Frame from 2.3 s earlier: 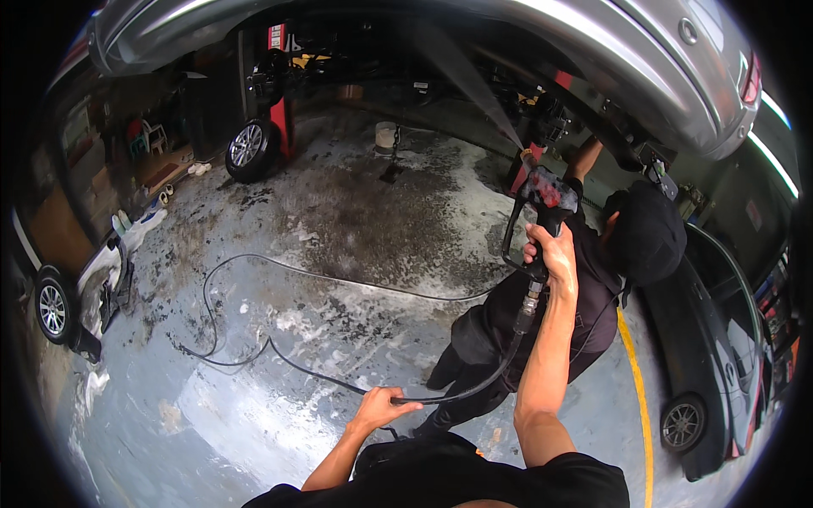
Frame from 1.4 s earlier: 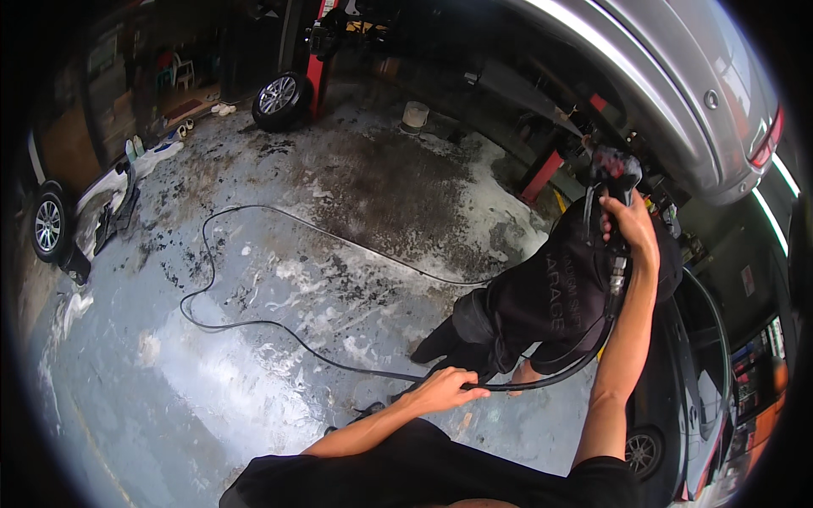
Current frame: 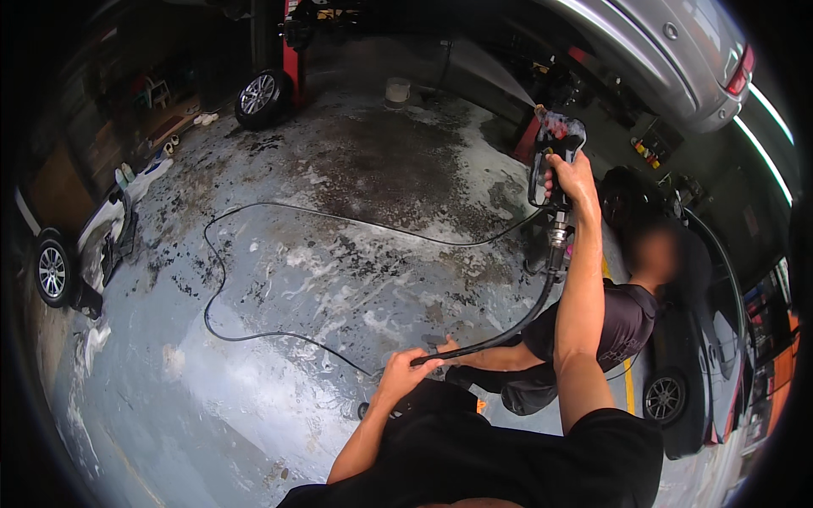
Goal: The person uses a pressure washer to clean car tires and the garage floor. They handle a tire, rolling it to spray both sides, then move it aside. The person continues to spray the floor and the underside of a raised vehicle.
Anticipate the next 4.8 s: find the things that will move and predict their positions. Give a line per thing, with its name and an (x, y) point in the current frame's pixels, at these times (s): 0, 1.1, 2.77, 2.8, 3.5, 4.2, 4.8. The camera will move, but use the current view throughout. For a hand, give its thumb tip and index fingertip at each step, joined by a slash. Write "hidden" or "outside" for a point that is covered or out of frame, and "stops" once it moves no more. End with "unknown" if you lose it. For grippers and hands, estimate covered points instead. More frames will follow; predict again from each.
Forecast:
black and red pressure washer spray gun: (559, 147) (504, 232) (425, 230) (425, 230) (401, 227) (409, 226) (415, 227)
long black pressure washer hose: (489, 343) (398, 331) (353, 295) (352, 294) (341, 301) (342, 296) (344, 294)
left hand: (440, 362)/(426, 362) (356, 357)/(343, 359) (326, 317)/(320, 316) (325, 317)/(320, 316) (314, 324)/(308, 323) (316, 318)/(311, 318) (319, 317)/(314, 317)
right hand: (548, 156)/(554, 156) (492, 237)/(491, 240) (417, 228)/(417, 230) (416, 228)/(416, 230) (392, 229)/(393, 229) (400, 227)/(401, 228) (407, 225)/(407, 226)

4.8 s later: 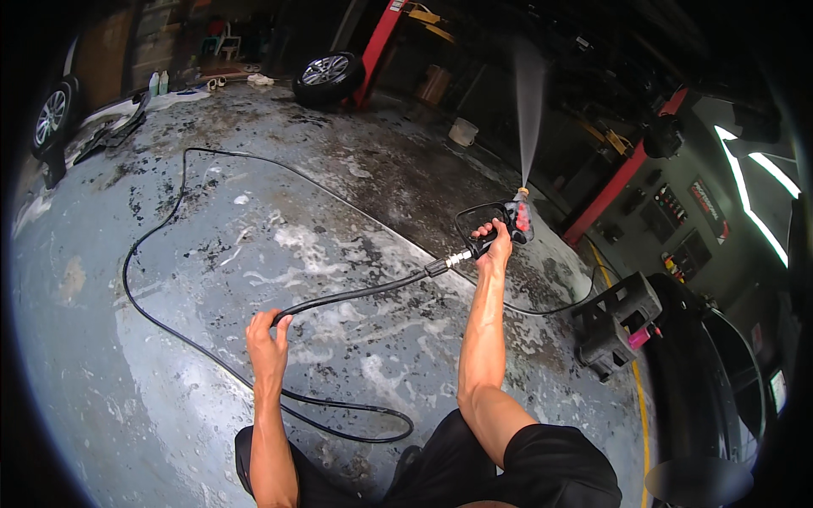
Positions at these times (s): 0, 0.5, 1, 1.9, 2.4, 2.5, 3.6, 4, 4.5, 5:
black and red pressure washer spray gun: (507, 225) (529, 226) (569, 251) (585, 263) (577, 260) (573, 257) (553, 240) (551, 240) (574, 257) (587, 267)
long black pressure washer hose: (353, 293) (364, 288) (402, 278) (425, 279) (422, 295) (419, 294) (397, 293) (396, 290) (416, 288) (433, 304)
left hand: (287, 319)/(278, 315) (294, 315)/(288, 310) (318, 323)/(320, 302) (340, 330)/(345, 309) (332, 330)/(341, 309) (329, 329)/(338, 309) (313, 328)/(321, 310) (311, 329)/(318, 310) (328, 330)/(339, 309) (343, 328)/(352, 310)
right hand: (495, 218)/(494, 221) (515, 218)/(513, 221) (562, 240)/(558, 243) (577, 251)/(574, 254) (569, 250)/(567, 254) (564, 248)/(562, 251) (544, 229)/(541, 235) (543, 228)/(539, 234) (563, 247)/(561, 251) (575, 258)/(574, 262)

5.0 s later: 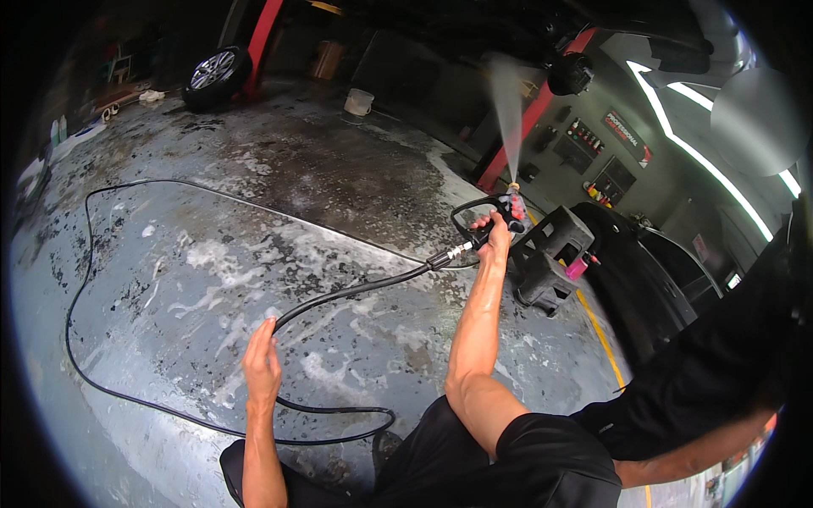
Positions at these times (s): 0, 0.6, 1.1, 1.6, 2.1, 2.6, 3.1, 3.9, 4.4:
black and red pressure washer spray gun: (506, 216) (535, 227) (603, 222) (598, 209) (599, 208) (618, 199) (650, 224) (583, 184) (587, 190)
long black pressure washer hose: (349, 291) (377, 307) (407, 317) (404, 330) (400, 322) (400, 319) (411, 313) (400, 332) (408, 340)
left hand: (269, 339)/(271, 319) (285, 336)/(286, 316) (311, 338)/(312, 324) (312, 344)/(311, 330) (304, 339)/(305, 320) (303, 337)/(307, 318) (309, 337)/(311, 317) (307, 340)/(314, 323) (315, 342)/(319, 324)
right hand: (491, 209)/(490, 213) (518, 224)/(518, 227) (584, 219)/(581, 225) (573, 208)/(574, 216) (574, 208)/(575, 214) (587, 203)/(586, 213) (616, 220)/(610, 220) (554, 191)/(562, 201) (557, 200)/(567, 207)

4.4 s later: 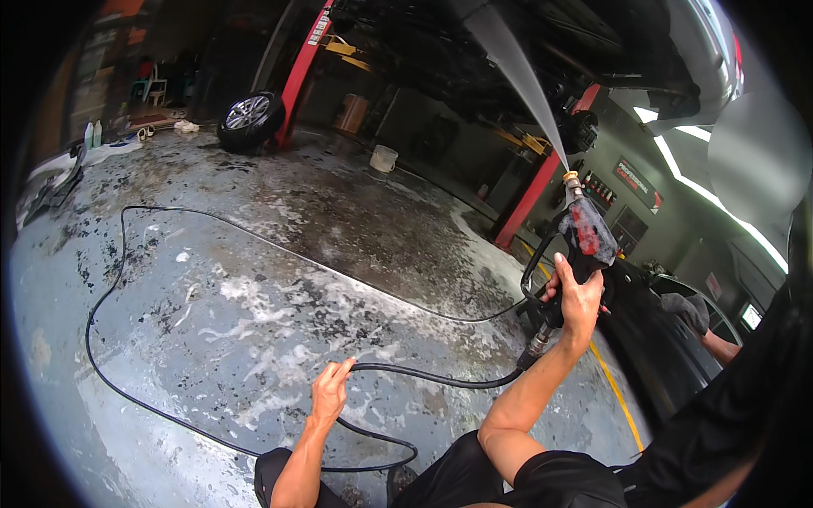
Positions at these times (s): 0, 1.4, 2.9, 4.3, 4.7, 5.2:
black and red pressure washer spray gun: (584, 244) (628, 222) (632, 97) (682, 72) (685, 51) (714, 114)
long black pressure washer hose: (432, 377) (463, 358) (566, 260) (647, 324) (633, 363) (598, 420)
left hand: (346, 375)/(353, 359) (368, 372)/(373, 357) (482, 301)/(485, 283) (541, 346)/(518, 331) (504, 419)/(483, 396) (420, 475)/(405, 450)
right hand: (559, 254)/(569, 259) (609, 228)/(615, 236) (623, 103)/(623, 108) (680, 72)/(684, 88) (685, 47)/(687, 71) (709, 108)/(714, 132)

